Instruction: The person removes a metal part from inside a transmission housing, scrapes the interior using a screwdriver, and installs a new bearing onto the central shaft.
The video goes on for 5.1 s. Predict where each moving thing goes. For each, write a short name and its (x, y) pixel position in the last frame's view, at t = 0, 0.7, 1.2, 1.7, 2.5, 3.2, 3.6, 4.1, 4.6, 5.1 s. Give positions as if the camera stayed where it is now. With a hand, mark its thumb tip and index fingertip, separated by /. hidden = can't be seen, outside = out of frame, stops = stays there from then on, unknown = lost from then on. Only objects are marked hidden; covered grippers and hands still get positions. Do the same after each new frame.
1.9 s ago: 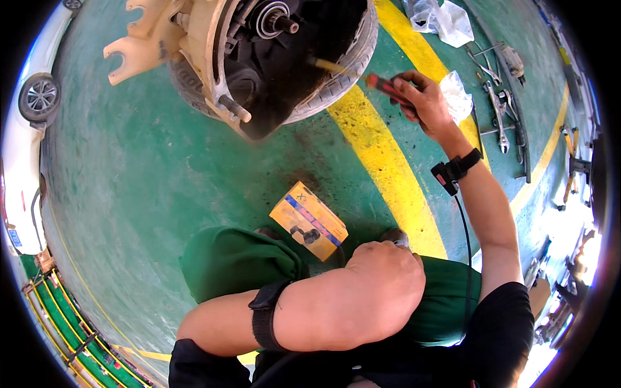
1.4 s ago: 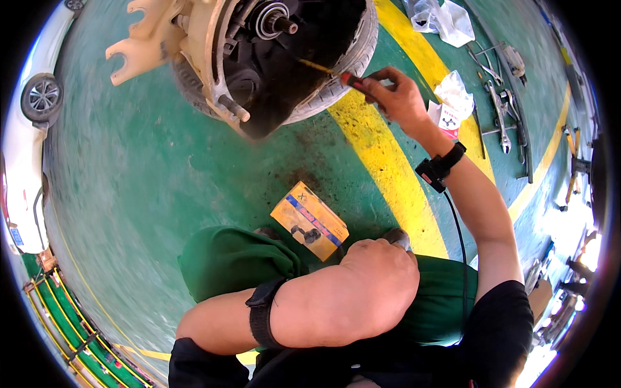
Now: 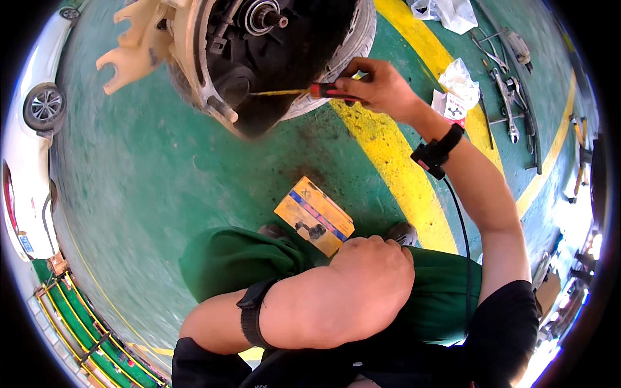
red-handled screwdriver: (314, 90) (325, 101) (331, 82) (325, 88) (340, 104) (352, 117) (350, 106) (360, 89) (378, 69) (359, 73)
left hand: (380, 287)/(384, 272) (382, 288)/(387, 273) (380, 287)/(386, 271) (350, 299)/(354, 286) (343, 292)/(346, 268) (353, 300)/(367, 274) (346, 296)/(350, 282) (346, 297)/(347, 284) (347, 298)/(351, 285) (340, 299)/(346, 285)
right hand: (337, 84)/(345, 85) (349, 86)/(353, 81) (354, 75)/(354, 60) (351, 77)/(351, 59) (331, 98)/(335, 83) (374, 107)/(372, 94) (370, 105)/(369, 95) (378, 93)/(380, 82) (396, 75)/(395, 72) (370, 80)/(376, 74)

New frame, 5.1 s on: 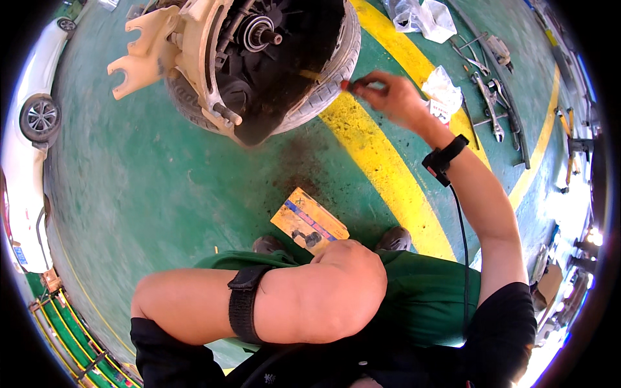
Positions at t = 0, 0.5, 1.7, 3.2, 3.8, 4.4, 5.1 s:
red-handled screwdriver: (346, 85) (324, 104) (323, 95) (328, 118) (334, 114) (301, 136) (365, 141)
left hand: (341, 298)/(345, 284) (341, 293)/(342, 282) (345, 289)/(344, 280) (337, 305)/(342, 288) (338, 308)/(344, 291) (339, 313)/(346, 291) (337, 294)/(337, 279)
right hand: (357, 91)/(363, 85) (336, 99)/(339, 97) (335, 97)/(335, 83) (342, 110)/(340, 112) (355, 108)/(357, 105) (358, 121)/(363, 115) (389, 110)/(387, 117)

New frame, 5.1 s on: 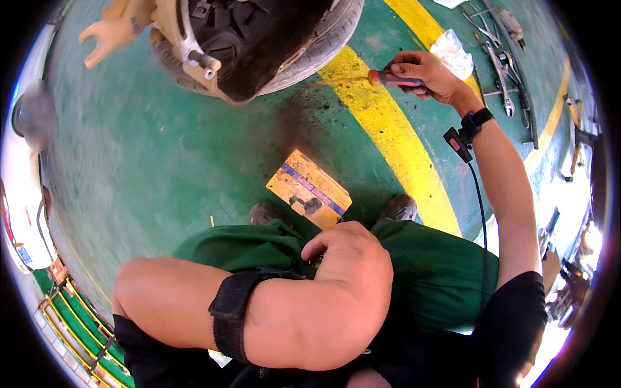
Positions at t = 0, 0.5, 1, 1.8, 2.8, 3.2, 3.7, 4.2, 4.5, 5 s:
red-handled screwdriver: (374, 77) (430, 61) (427, 72) stops
left hand: (338, 271)/(338, 254) (344, 261)/(347, 248) (343, 257)/(350, 236) (322, 249)/(324, 229) (314, 239)/(321, 218) (313, 233)/(319, 214) (311, 232)/(317, 209) (301, 192)/(302, 183) (305, 180)/(297, 181) (320, 184)/(308, 175)
right hand: (394, 65)/(391, 73) (427, 77)/(427, 74) (414, 83)/(421, 81) (225, 5)/outside outside outside (236, 8)/outside (217, 11)/outside outside outside

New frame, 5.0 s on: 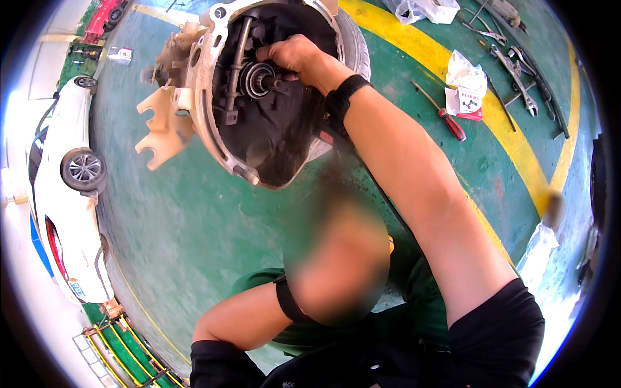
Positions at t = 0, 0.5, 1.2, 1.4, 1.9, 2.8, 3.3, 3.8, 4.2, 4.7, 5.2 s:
left hand: (360, 239)/(349, 232) (354, 248)/(349, 241) (358, 270)/(361, 255) stops
right hand: (252, 56)/(266, 60) (253, 56)/(270, 55) (246, 87)/(259, 74) (244, 102)/(268, 64) (254, 102)/(275, 70) (256, 100)/(269, 57) (253, 100)/(265, 56) (254, 101)/(263, 62) (255, 103)/(263, 62) (261, 104)/(267, 53) (269, 58)/(270, 62)

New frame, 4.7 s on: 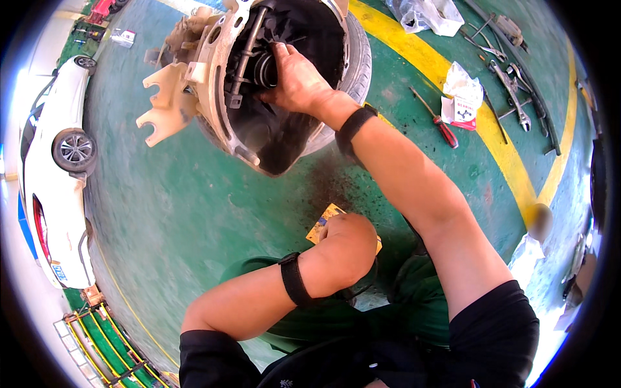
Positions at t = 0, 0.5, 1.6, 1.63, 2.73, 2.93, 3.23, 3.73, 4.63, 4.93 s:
shiny new clutch release bearing: hidden hidden hidden hidden hidden hidden hidden hidden (371, 194) (349, 155)
left hand: (346, 262)/(349, 248) (347, 261)/(349, 249) (347, 266)/(344, 248) (347, 266)/(344, 248) (345, 261)/(347, 247) (345, 261)/(349, 247) (343, 262)/(349, 251) (347, 267)/(351, 250) (373, 192)/(357, 187) (352, 142)/(347, 141)
right hand: (264, 93)/(276, 45) (278, 49)/(278, 53) (275, 44)/(282, 51) (274, 45)/(282, 51) (274, 47)/(277, 51) (277, 46)/(277, 48) (278, 45)/(271, 44) (278, 41)/(270, 51) (276, 44)/(272, 52) (274, 46)/(270, 51)

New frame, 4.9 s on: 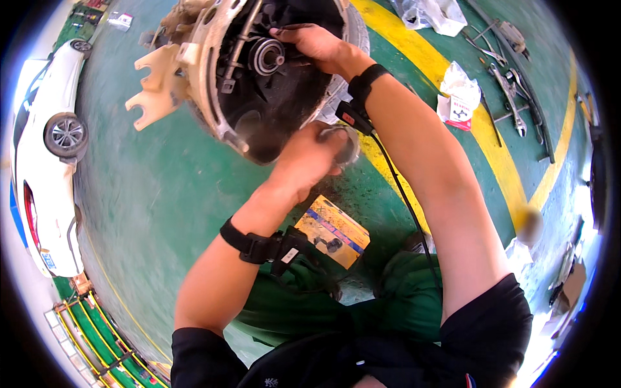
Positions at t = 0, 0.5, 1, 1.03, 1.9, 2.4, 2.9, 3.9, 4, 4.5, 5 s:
shiny new clutch release bearing: (341, 146) (322, 123) (320, 105) (319, 104) (307, 100) (323, 100) (325, 99) (330, 94) (330, 94) (330, 93) (336, 94)
left hand: (345, 133)/(340, 133) (330, 130)/(321, 114) (332, 116)/(314, 99) (331, 115)/(314, 99) (327, 110)/(300, 92) (322, 100)/(315, 86) (302, 89)/(319, 93) (293, 85)/(319, 87) (291, 86)/(318, 88) (293, 90)/(318, 91) (311, 99)/(321, 89)
right hand: (270, 32)/(266, 38) (308, 51)/(302, 46) (343, 93)/(321, 73) (343, 92)/(324, 74) (320, 70)/(304, 68) (331, 76)/(303, 65) (330, 74)/(302, 63) (323, 59)/(300, 58) (322, 60)/(299, 59) (319, 64)/(299, 62) (321, 59)/(303, 60)

